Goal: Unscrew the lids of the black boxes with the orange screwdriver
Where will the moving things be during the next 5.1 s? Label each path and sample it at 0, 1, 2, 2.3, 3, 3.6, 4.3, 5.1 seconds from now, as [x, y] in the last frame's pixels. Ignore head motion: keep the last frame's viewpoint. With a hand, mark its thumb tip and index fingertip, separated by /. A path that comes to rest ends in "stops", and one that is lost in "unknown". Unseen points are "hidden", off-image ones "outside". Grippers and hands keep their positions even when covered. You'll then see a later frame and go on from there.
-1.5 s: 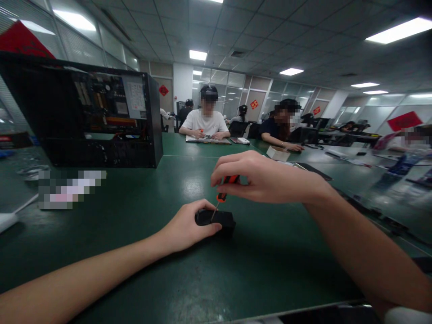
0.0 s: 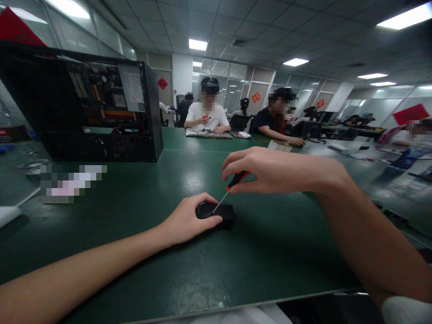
orange and black screwdriver: [232, 185] [263, 193] [255, 192] [251, 200] [245, 205] [241, 207] [238, 201] [244, 197]
black box with green circuit board: [218, 216] [211, 215] [212, 215] [211, 215] [210, 215] [210, 214] [207, 214] [211, 213]
black box lid: [217, 210] [210, 209] [211, 209] [210, 208] [209, 209] [209, 208] [206, 207] [210, 206]
left hand: [221, 219]/[219, 208] [215, 220]/[217, 206] [218, 219]/[218, 208] [217, 219]/[217, 207] [216, 219]/[217, 207] [216, 218]/[217, 204] [207, 217]/[206, 203] [212, 216]/[211, 202]
right hand: [234, 189]/[226, 187] [267, 196]/[257, 201] [253, 203]/[250, 202] [244, 209]/[255, 210] [236, 212]/[248, 210] [231, 213]/[242, 212] [231, 204]/[233, 203] [240, 200]/[236, 197]

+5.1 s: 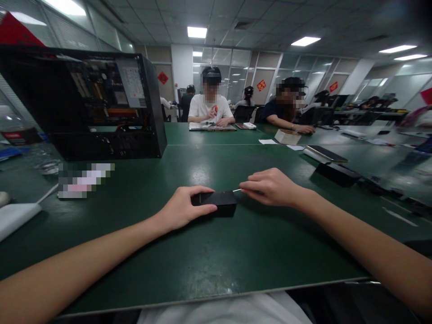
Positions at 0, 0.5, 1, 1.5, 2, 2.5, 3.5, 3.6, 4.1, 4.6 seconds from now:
orange and black screwdriver: [250, 188] [258, 178] [245, 193] [237, 195] [243, 196] [240, 195] [246, 194] [243, 195] [236, 195] [240, 194]
left hand: [218, 208]/[216, 195] [219, 213]/[219, 198] stops
right hand: [246, 191]/[241, 189] [254, 182]/[250, 183] [241, 196]/[237, 194] [238, 201]/[229, 196] [245, 201]/[230, 197] [242, 201]/[227, 197] [243, 200]/[237, 197] [241, 201]/[234, 199] [239, 199]/[224, 196] [236, 199]/[224, 199]

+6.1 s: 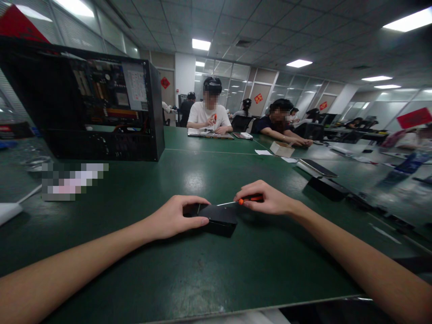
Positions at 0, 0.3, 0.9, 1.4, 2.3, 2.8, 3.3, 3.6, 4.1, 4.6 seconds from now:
orange and black screwdriver: [245, 200] [238, 204] [231, 206] [236, 202] stops
black box with green circuit board: [216, 224] [216, 222] [215, 222] [216, 223] [214, 220] [214, 219] [289, 183] [373, 208] [369, 210] [363, 213]
black box lid: [217, 213] [217, 213] [216, 214] [215, 211] [199, 202] [200, 202] [206, 208] [216, 217] [225, 215] [241, 208]
left hand: [209, 222]/[213, 208] [209, 222]/[213, 208] [210, 224]/[213, 208] [211, 216]/[212, 205] [196, 200]/[195, 197] [195, 198]/[192, 202] [203, 200]/[203, 201] [213, 209]/[212, 206] [215, 216]/[218, 202] [218, 221]/[216, 213]
right hand: [242, 204]/[234, 203] [237, 207]/[226, 205] [231, 209]/[218, 205] [238, 206]/[229, 202] [218, 239]/[212, 205] [213, 233]/[208, 206] [289, 187]/[285, 172] [365, 208]/[376, 207] [305, 188]/[301, 179] [242, 208]/[235, 211]

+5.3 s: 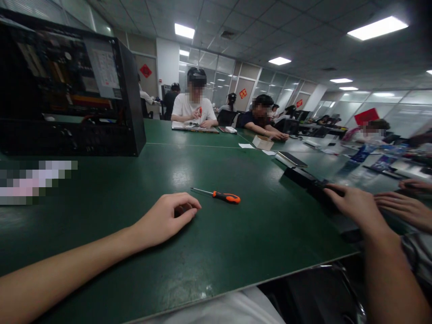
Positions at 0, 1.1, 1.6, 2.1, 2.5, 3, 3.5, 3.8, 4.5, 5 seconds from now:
orange and black screwdriver: [219, 195] [219, 195] [219, 195] [219, 195] [219, 195] [219, 195] [223, 174] [216, 162] [212, 166] [211, 170]
black box lid: [330, 191] [327, 193] [321, 189] [327, 194] stops
black box: [300, 177] [300, 177] [300, 177] [297, 178] [238, 171] [192, 205] [194, 206] stops
left hand: [198, 212]/[202, 212] [197, 215]/[201, 219] [197, 215]/[201, 219] [196, 216]/[201, 220] [195, 205]/[196, 186] [195, 210]/[197, 197] stops
right hand: [325, 189]/[328, 188] [323, 188]/[321, 190] [318, 186]/[319, 189] [293, 174]/[301, 173] [246, 177]/[251, 171] [213, 212]/[211, 192] [223, 172]/[224, 169] [211, 150]/[213, 149] [209, 158]/[207, 156] [212, 162]/[207, 162]

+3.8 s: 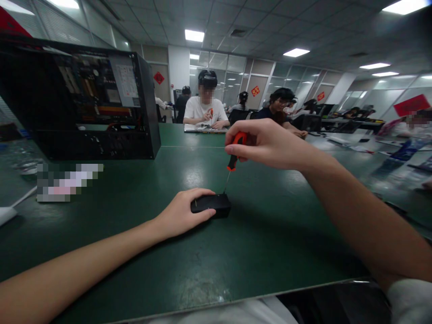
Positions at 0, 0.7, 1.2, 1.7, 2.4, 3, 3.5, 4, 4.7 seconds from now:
orange and black screwdriver: [232, 163] [228, 167] [228, 171] [225, 180] [222, 185] [224, 186] [225, 185] [244, 197] [251, 191]
right hand: [227, 151]/[228, 150] [224, 159]/[222, 157] [228, 163]/[222, 163] [224, 173]/[217, 173] [227, 183]/[217, 183] [227, 189]/[215, 184] [228, 183]/[222, 186] [251, 199]/[253, 206] [250, 200]/[255, 202]

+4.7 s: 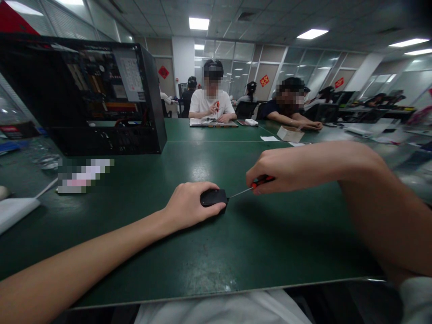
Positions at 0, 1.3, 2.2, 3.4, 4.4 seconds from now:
orange and black screwdriver: [258, 184] [244, 184] [246, 194] [240, 189] [243, 183]
right hand: [257, 194]/[263, 196] [245, 194]/[246, 196] [241, 204]/[234, 201] [240, 194]/[232, 190] [244, 184]/[237, 183]

